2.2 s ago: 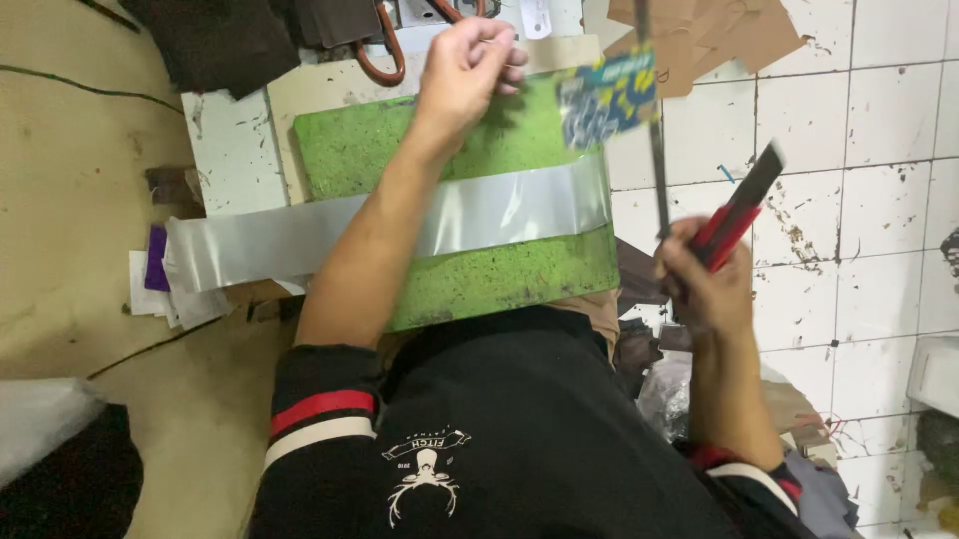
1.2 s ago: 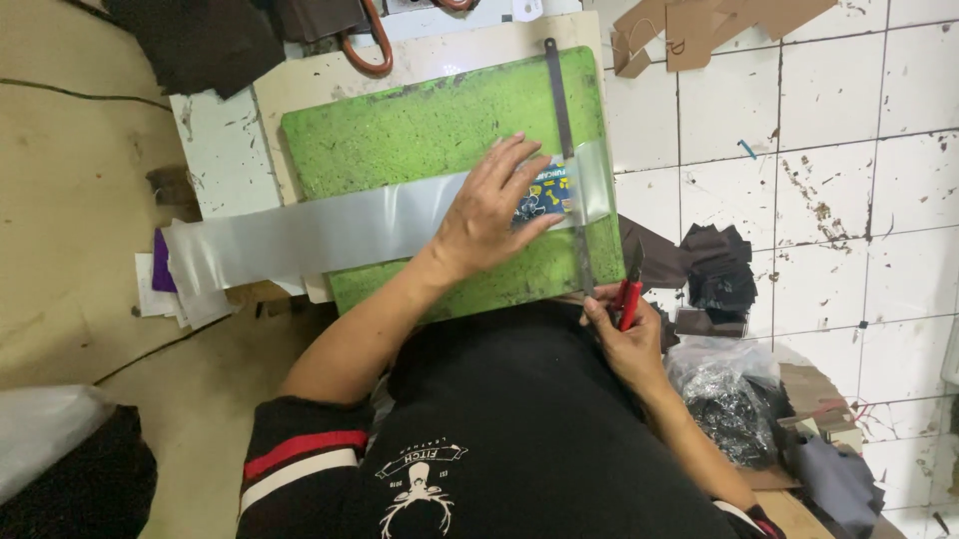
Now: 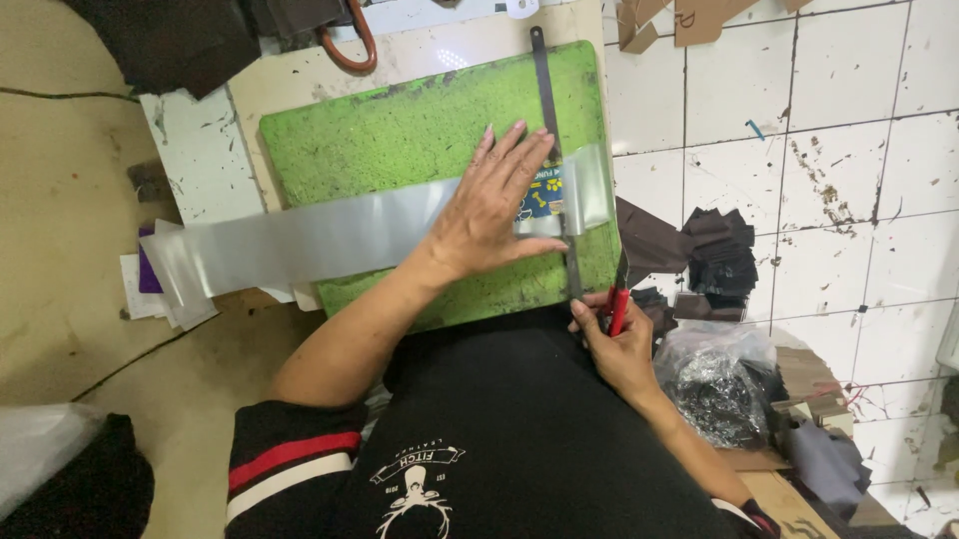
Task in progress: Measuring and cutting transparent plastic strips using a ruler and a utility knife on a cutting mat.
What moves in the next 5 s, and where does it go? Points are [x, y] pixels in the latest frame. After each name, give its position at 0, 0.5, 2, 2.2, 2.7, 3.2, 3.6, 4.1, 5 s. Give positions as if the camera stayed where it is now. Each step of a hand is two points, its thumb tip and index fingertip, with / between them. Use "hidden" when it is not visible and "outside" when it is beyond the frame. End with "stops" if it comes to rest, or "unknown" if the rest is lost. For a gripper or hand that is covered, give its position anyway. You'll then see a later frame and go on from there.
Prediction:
red utility knife: [619, 302] [619, 299] [618, 297] [618, 298] [637, 294] [588, 235] [586, 225] [577, 223] [577, 215]
left hand: [567, 253]/[551, 141] [557, 239]/[501, 115] [569, 233]/[525, 116] [566, 238]/[536, 120] [563, 237]/[557, 154] [558, 236]/[558, 161] [553, 232]/[554, 160] stops
right hand: [573, 305]/[581, 301] [569, 304]/[582, 302] [568, 301]/[585, 301] [568, 300]/[585, 300] [596, 297]/[610, 290] [567, 270]/[580, 221] [574, 254]/[597, 191] [564, 257]/[582, 199] [571, 256]/[582, 198]

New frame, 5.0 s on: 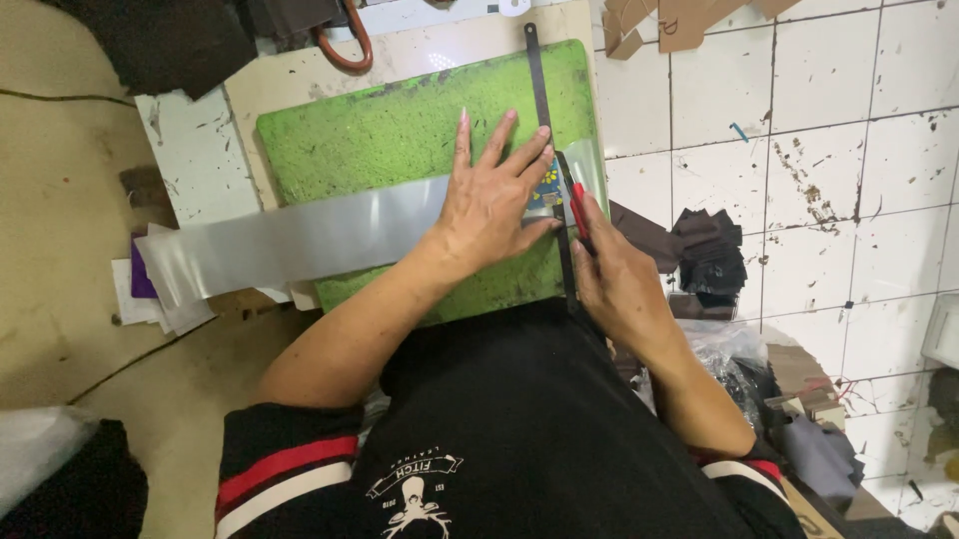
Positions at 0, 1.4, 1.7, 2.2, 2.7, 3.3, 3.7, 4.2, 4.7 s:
red utility knife: [578, 207] [579, 202] [576, 208] [588, 282] [594, 257] [594, 226] [576, 214] [641, 247] [616, 279]
left hand: [552, 225]/[551, 155] [552, 227]/[552, 159] [560, 225]/[554, 148] [565, 228]/[556, 149] [556, 228]/[552, 158] [555, 229]/[551, 159] [552, 227]/[551, 160] [556, 228]/[551, 160] [488, 237]/[483, 184]
right hand: [573, 247]/[583, 189] [576, 235]/[585, 177] [575, 249]/[578, 190] [587, 332]/[597, 277] [588, 290]/[598, 235] [585, 258]/[598, 195] [569, 251]/[574, 190] [610, 276]/[640, 238] [575, 305]/[591, 289]

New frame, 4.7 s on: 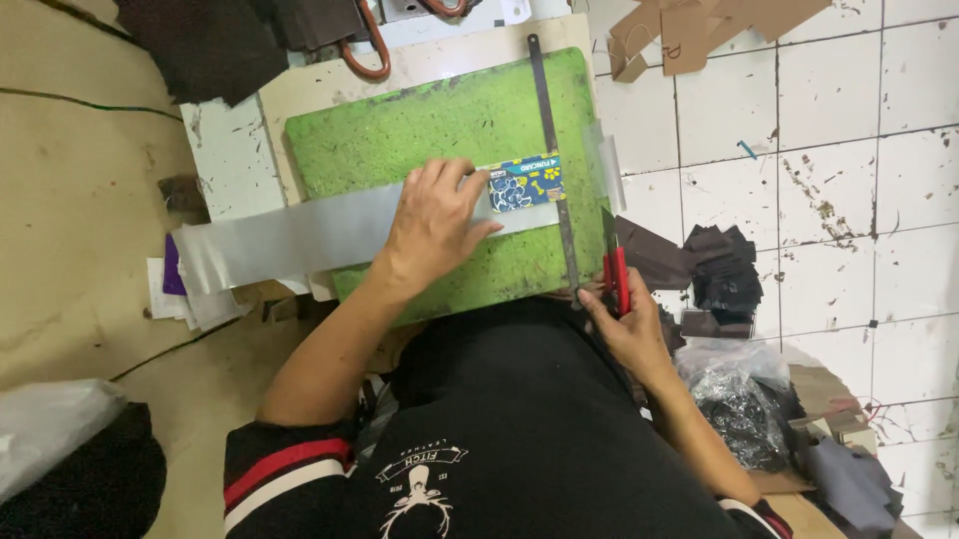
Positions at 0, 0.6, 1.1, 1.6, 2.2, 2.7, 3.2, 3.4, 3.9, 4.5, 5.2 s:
red utility knife: [616, 269] [575, 286] [624, 185] [654, 148] [617, 140] [604, 138] [642, 127] [654, 125] [662, 137] [650, 18] [761, 99]
hacksaw blade with attached blue card: [553, 177] [523, 187] [502, 190] [500, 189] [501, 188] [501, 188] [543, 179] [556, 176] stops
long translucent plastic strip: [363, 228] [363, 228] [363, 228] [363, 228] [363, 228] [360, 225] [403, 219] [412, 216] stops
left hand: [492, 230]/[486, 178] [487, 234]/[477, 175] [487, 233]/[477, 177] [487, 233]/[477, 174] [490, 231]/[479, 174] [489, 232]/[479, 173] [524, 229]/[522, 170] [541, 225]/[540, 173] [538, 226]/[538, 172] [556, 216]/[558, 157] [576, 101]/[559, 61]
right hand: [576, 295]/[592, 280] [546, 308]/[549, 284] [587, 207]/[630, 220] [631, 187]/[653, 176] [562, 189]/[586, 180] [553, 191]/[585, 172] [597, 178]/[620, 164] [610, 174]/[635, 164] [619, 176]/[643, 171] [592, 69]/[612, 54] [691, 142]/[692, 139]

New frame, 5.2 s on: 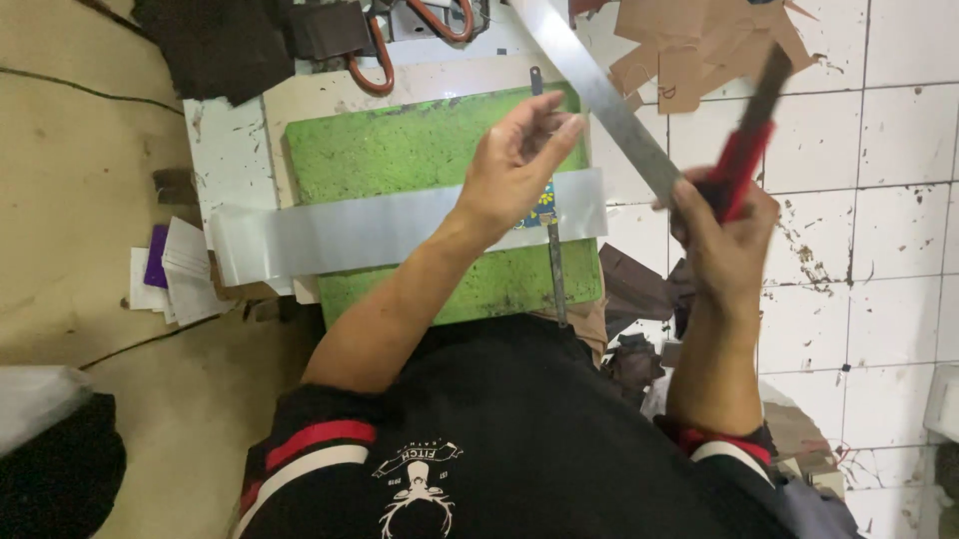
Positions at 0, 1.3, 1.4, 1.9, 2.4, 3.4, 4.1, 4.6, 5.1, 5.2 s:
red utility knife: [745, 147] [877, 213] [884, 217] [829, 202] [815, 199] [809, 197] [810, 197] [817, 187] [813, 153] [811, 150]
steel ruler: [596, 93] [740, 215] [754, 226] [721, 227] [709, 226] [703, 226] [702, 226] [707, 215] [701, 180] [700, 179]
left hand: [574, 133]/[560, 94] [598, 236]/[600, 217] [556, 235]/[551, 182] [543, 244]/[554, 179] [537, 242]/[557, 183] [546, 258]/[556, 182] [553, 252]/[556, 182] [547, 245]/[549, 176] stops
right hand: [679, 181]/[680, 178] [841, 206]/[824, 218] [846, 211]/[838, 227] [791, 200]/[790, 208] [777, 197]/[779, 207] [770, 196]/[768, 208] [770, 195]/[766, 206] [778, 186]/[778, 200] [770, 148]/[774, 158] [769, 148]/[774, 157]

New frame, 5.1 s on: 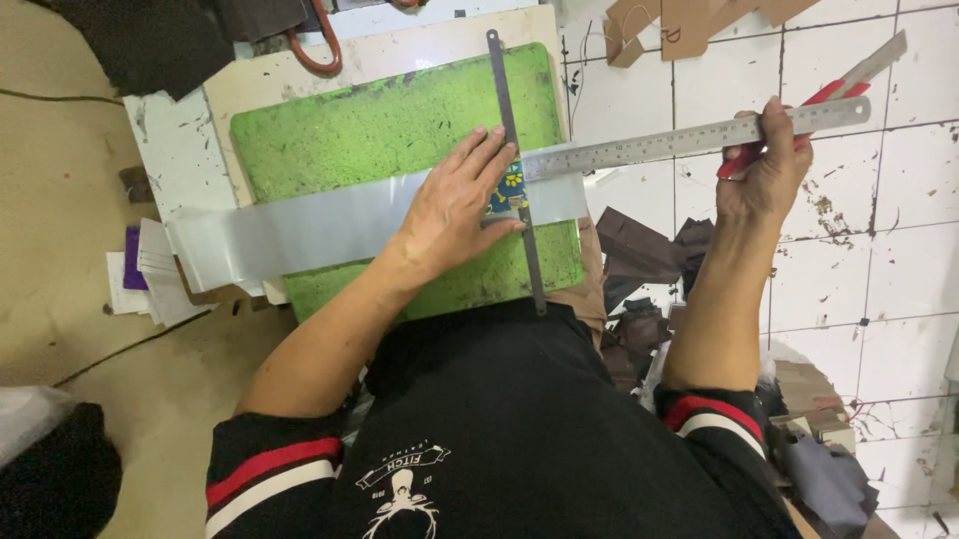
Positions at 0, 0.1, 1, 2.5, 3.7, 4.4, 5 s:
red utility knife: [821, 103] [819, 100] [820, 99] [571, 231] [543, 203] [538, 207] [558, 278]
steel ruler: [697, 139] [696, 139] [697, 138] [541, 122] stops
right hand: [771, 101]/[777, 111] [769, 101]/[777, 110] [770, 100]/[777, 111] [602, 245]/[554, 206] [539, 251]/[558, 199] [540, 256]/[549, 204] [563, 329]/[567, 269]

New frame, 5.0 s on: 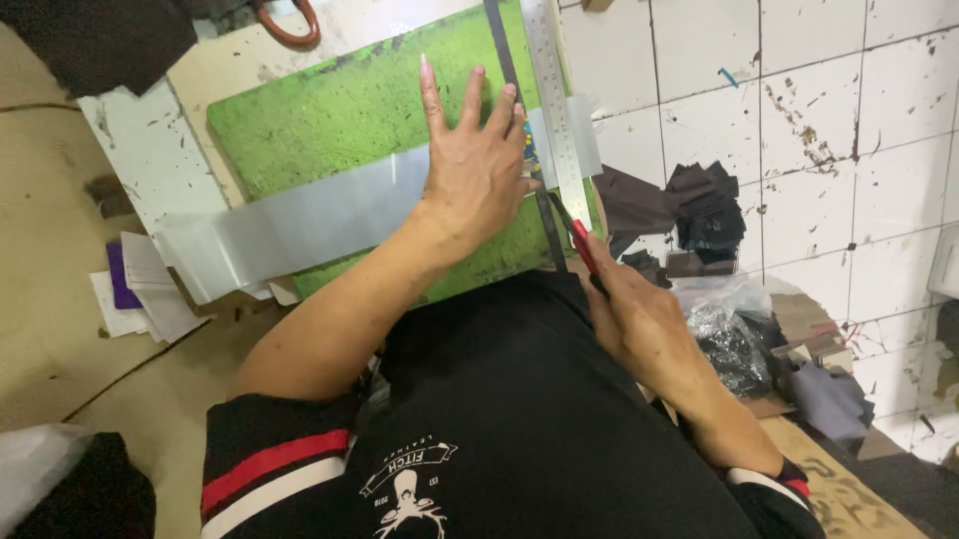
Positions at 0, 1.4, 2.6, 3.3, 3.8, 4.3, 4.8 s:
red utility knife: [581, 244] [585, 206] [636, 119] [646, 80] [584, 85] [618, 117] [603, 189]
rectangular translucent plastic piece: [578, 138] [578, 138] [578, 138] [593, 128] [494, 157] [138, 133] [144, 153]
left hand: [543, 189]/[523, 107] [540, 186]/[520, 108] [543, 190]/[522, 108] [537, 187]/[520, 117] [483, 161]/[454, 114] [139, 119]/[124, 115] [289, 132]/[243, 75]
right hand: [591, 295]/[590, 234] [584, 257]/[597, 195] [606, 156]/[635, 165] [617, 125]/[636, 113] [519, 142]/[548, 133] [571, 157]/[597, 148] [559, 225]/[588, 209]

